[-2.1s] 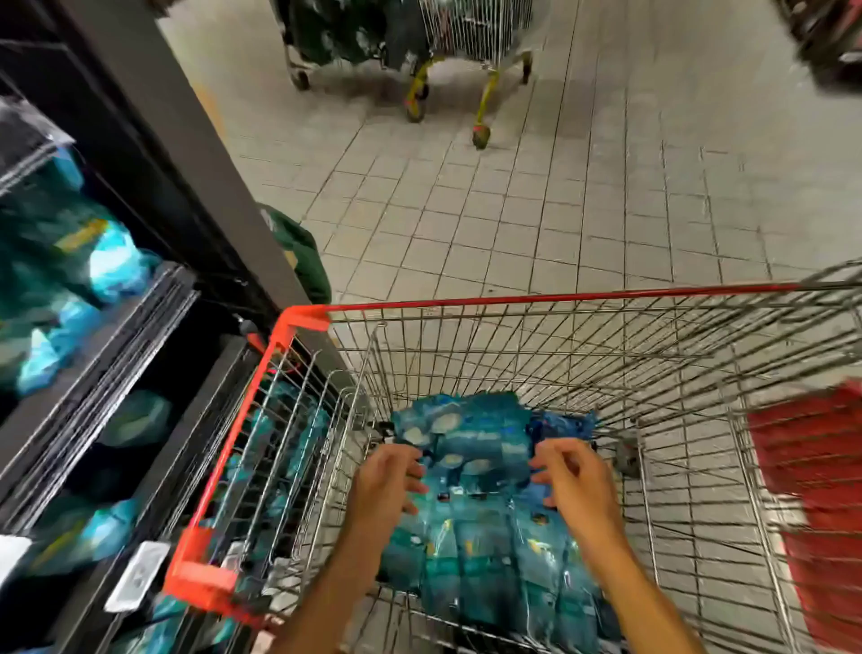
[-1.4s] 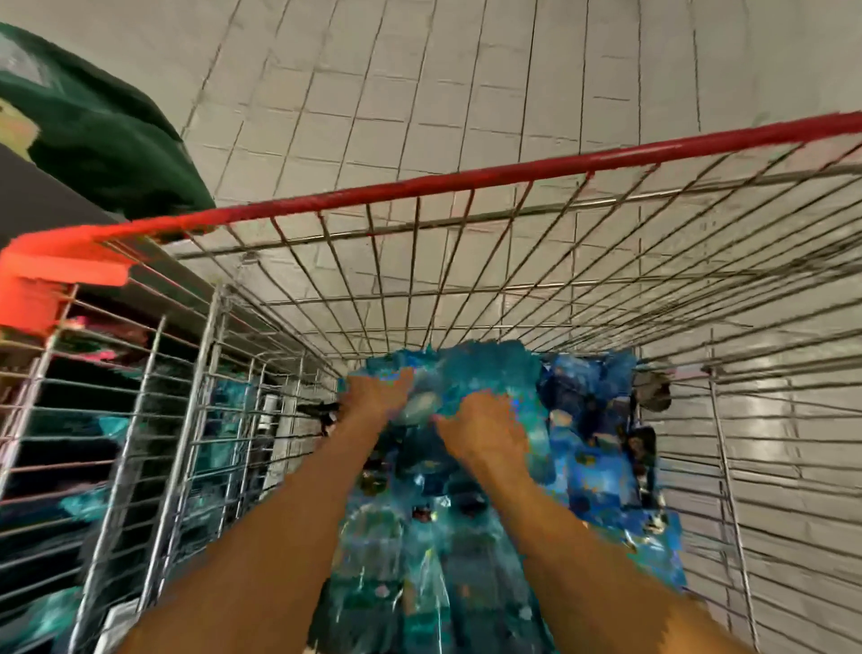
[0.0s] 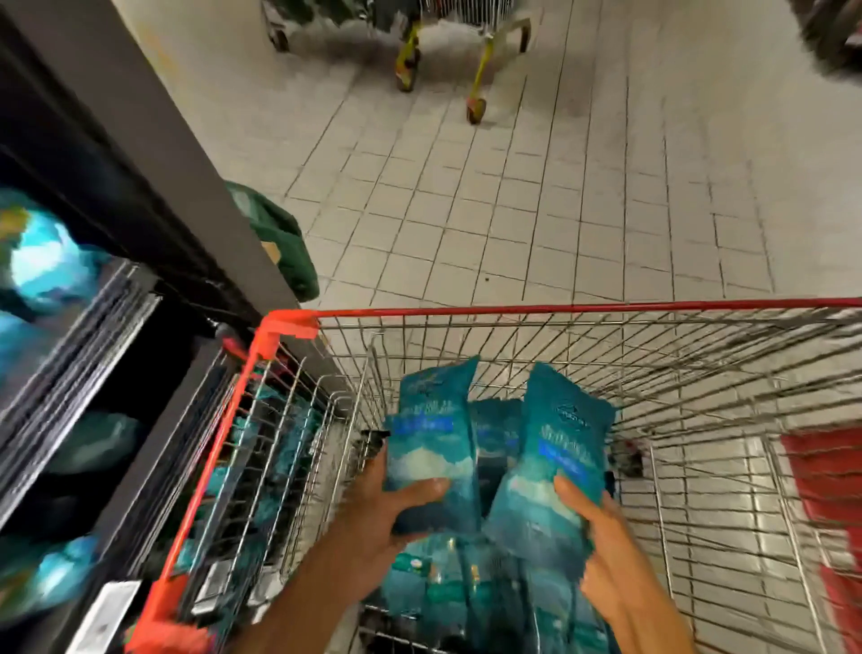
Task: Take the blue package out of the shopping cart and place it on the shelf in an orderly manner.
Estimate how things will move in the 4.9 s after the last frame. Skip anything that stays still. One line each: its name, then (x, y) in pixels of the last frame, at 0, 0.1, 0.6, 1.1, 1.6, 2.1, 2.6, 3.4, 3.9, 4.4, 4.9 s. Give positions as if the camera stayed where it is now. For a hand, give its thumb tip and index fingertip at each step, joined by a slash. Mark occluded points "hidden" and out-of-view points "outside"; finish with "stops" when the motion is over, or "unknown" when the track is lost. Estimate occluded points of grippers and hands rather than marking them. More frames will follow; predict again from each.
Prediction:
teal salt pouch with blue stripe: (434, 448) (407, 462) outside outside outside outside outside outside outside stops
teal salt pouch with blue stripe: (552, 465) (548, 469) (255, 540) outside outside outside outside outside outside stops
teal salt pouch with blue stripe: hidden hidden hidden hidden hidden hidden hidden hidden hidden (410, 447) (421, 428)
teal salt pouch with blue stripe: hidden hidden hidden hidden hidden hidden hidden hidden hidden (491, 446) (509, 441)
left hand: (451, 493)/(431, 446) (427, 528)/(412, 463) outside outside outside outside outside outside outside (427, 482)/(430, 490) (418, 423)/(395, 433)
right hand: (548, 490)/(540, 464) (534, 508)/(546, 464) (218, 585)/(227, 528) outside outside outside outside outside (153, 606)/(160, 563) (522, 494)/(524, 491) (463, 447)/(507, 433)

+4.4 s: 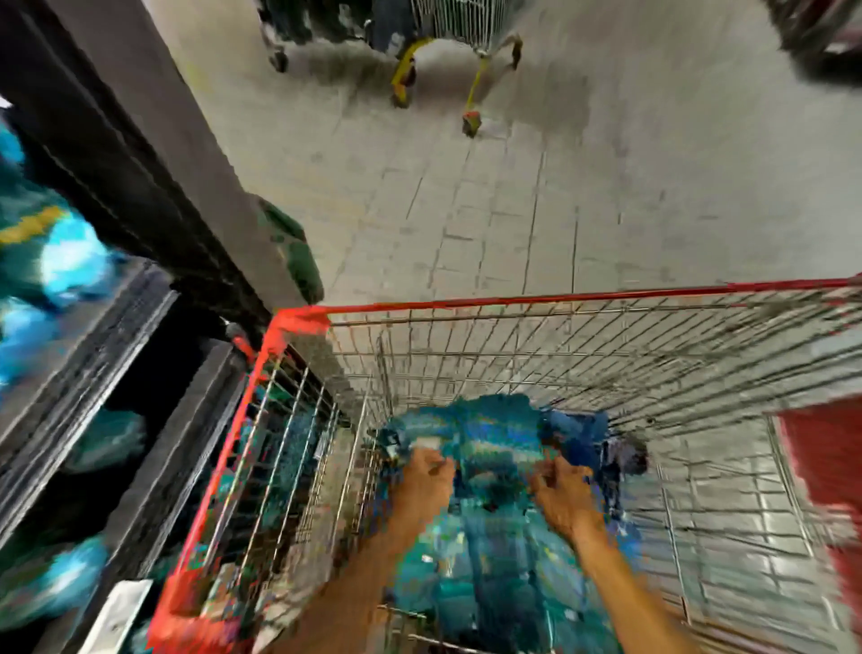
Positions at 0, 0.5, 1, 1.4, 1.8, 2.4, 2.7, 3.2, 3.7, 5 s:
teal salt pouch with blue stripe: (424, 434) (430, 426) (431, 438) (450, 442) (390, 485) outside outside outside outside hidden
teal salt pouch with blue stripe: (501, 434) (517, 435) (519, 439) (542, 455) (531, 484) outside outside outside outside hidden
left hand: (441, 468)/(444, 474) (427, 421)/(404, 432) (438, 437)/(406, 430) (461, 455)/(443, 445) (406, 543)/(387, 496) outside outside outside outside (439, 484)/(440, 483)
right hand: (533, 479)/(535, 477) (471, 442)/(514, 428) (480, 450)/(489, 449) (542, 474)/(546, 466) (527, 523)/(560, 462) outside outside outside outside (546, 458)/(554, 464)

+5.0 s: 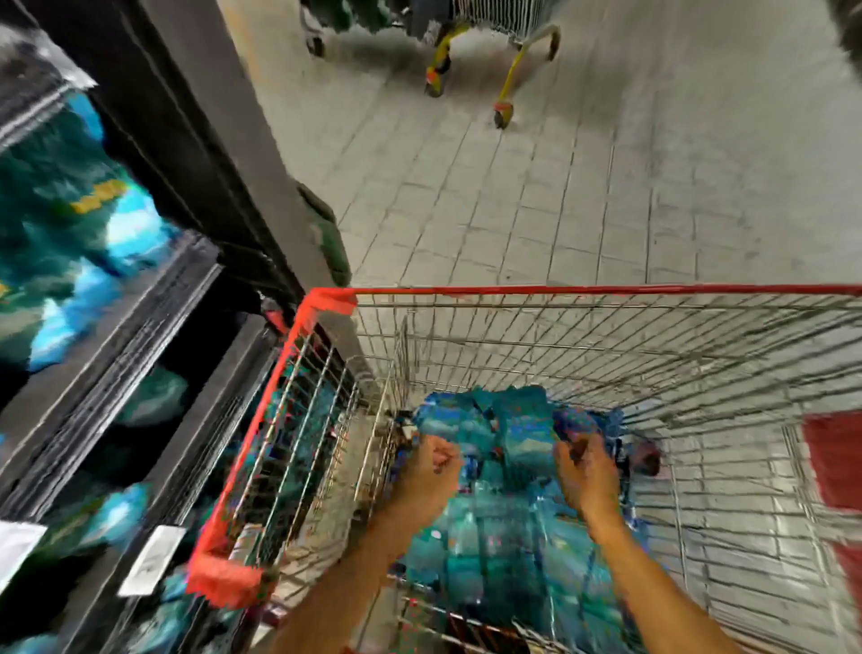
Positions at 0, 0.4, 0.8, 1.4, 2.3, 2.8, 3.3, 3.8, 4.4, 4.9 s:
teal salt pouch with blue stripe: (442, 421) (442, 421) (446, 420) (467, 423) outside outside outside outside stops
teal salt pouch with blue stripe: (525, 429) (528, 426) (527, 434) (560, 460) outside outside outside outside outside outside
left hand: (455, 460)/(455, 459) (445, 429)/(429, 429) (453, 427)/(440, 426) (476, 436)/(459, 415) outside outside outside outside outside outside
right hand: (558, 445)/(567, 452) (528, 442)/(547, 446) (523, 438)/(542, 435) (556, 485)/(569, 454) outside outside outside outside outside outside

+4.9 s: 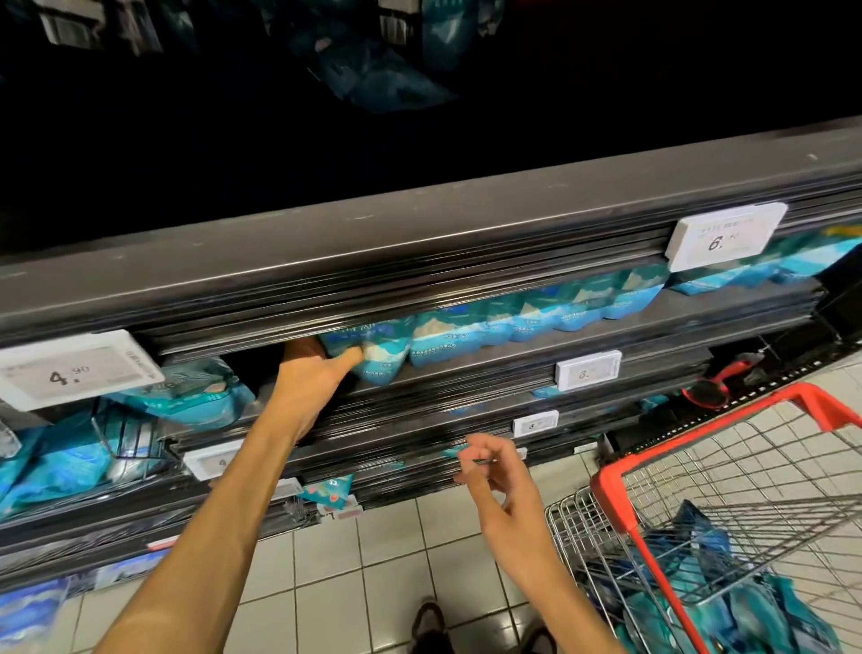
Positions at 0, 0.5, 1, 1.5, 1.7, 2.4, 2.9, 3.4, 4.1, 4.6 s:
glossy light teal salt pouch with gold logo: hidden hidden hidden hidden hidden (678, 616) (714, 635) outside (458, 330) outside
glossy light teal salt pouch with gold logo: outside outside outside outside outside outside outside outside outside (265, 121)
left hand: (362, 347)/(347, 360) (390, 345)/(362, 335) (426, 447)/(438, 454) outside outside (689, 642)/(653, 586) outside/(705, 631) outside/(854, 579) (513, 315)/(464, 278) outside
right hand: (466, 467)/(463, 449) (473, 470)/(469, 453) (628, 496)/(625, 482) outside outside outside outside outside outside/(819, 309) (220, 106)/(244, 101)

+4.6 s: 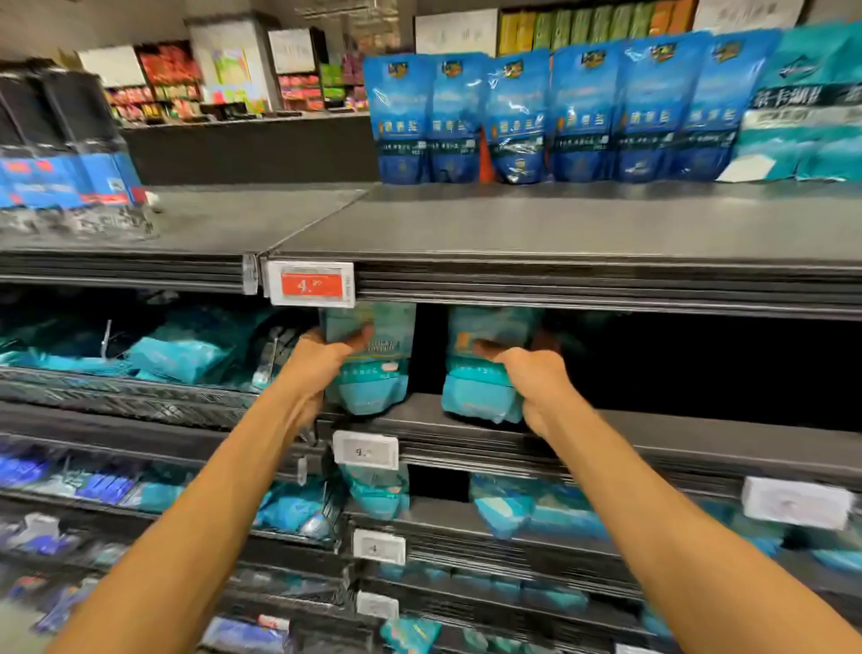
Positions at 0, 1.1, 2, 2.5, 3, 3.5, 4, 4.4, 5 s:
glossy light teal salt pouch with gold logo: (488, 361) (432, 355) hidden hidden hidden hidden hidden hidden hidden
left hand: (374, 335)/(372, 334) (304, 343)/(317, 326) outside outside outside outside outside outside outside/(852, 421)
right hand: (475, 357)/(485, 358) (409, 384)/(422, 358) outside outside outside outside outside outside outside

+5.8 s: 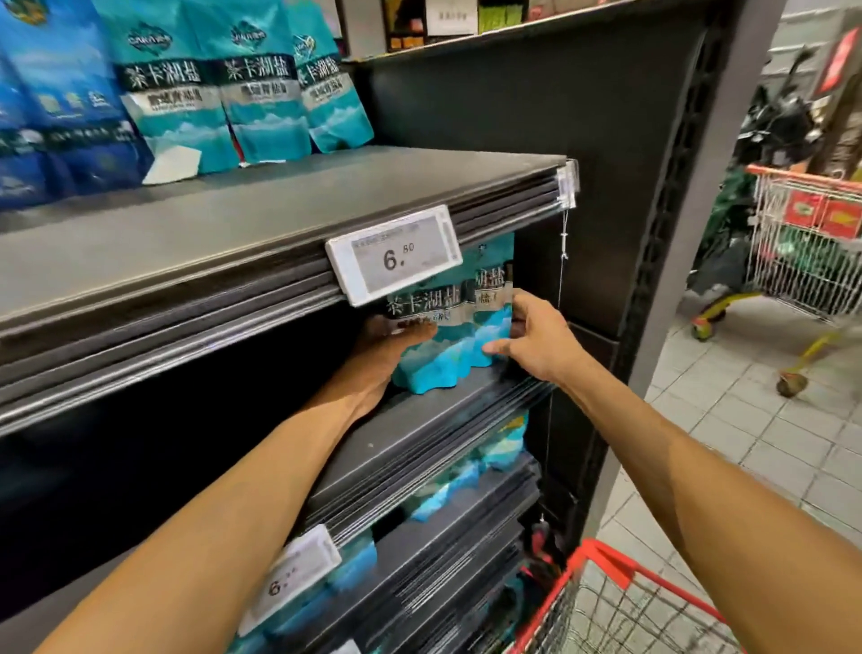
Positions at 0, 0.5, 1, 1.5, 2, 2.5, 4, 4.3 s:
teal salt pouch with black and white label: (428, 328) (457, 313) (436, 316) (433, 305) stops
teal salt pouch with black and white label: (489, 299) (513, 288) (501, 287) stops
left hand: (435, 335)/(443, 319) (461, 326)/(451, 305) (444, 339)/(423, 322) (430, 512)/(421, 507) outside outside outside outside
right hand: (485, 352)/(487, 311) (508, 336)/(524, 312) (510, 349)/(534, 315) (690, 588)/(693, 562) outside outside outside outside

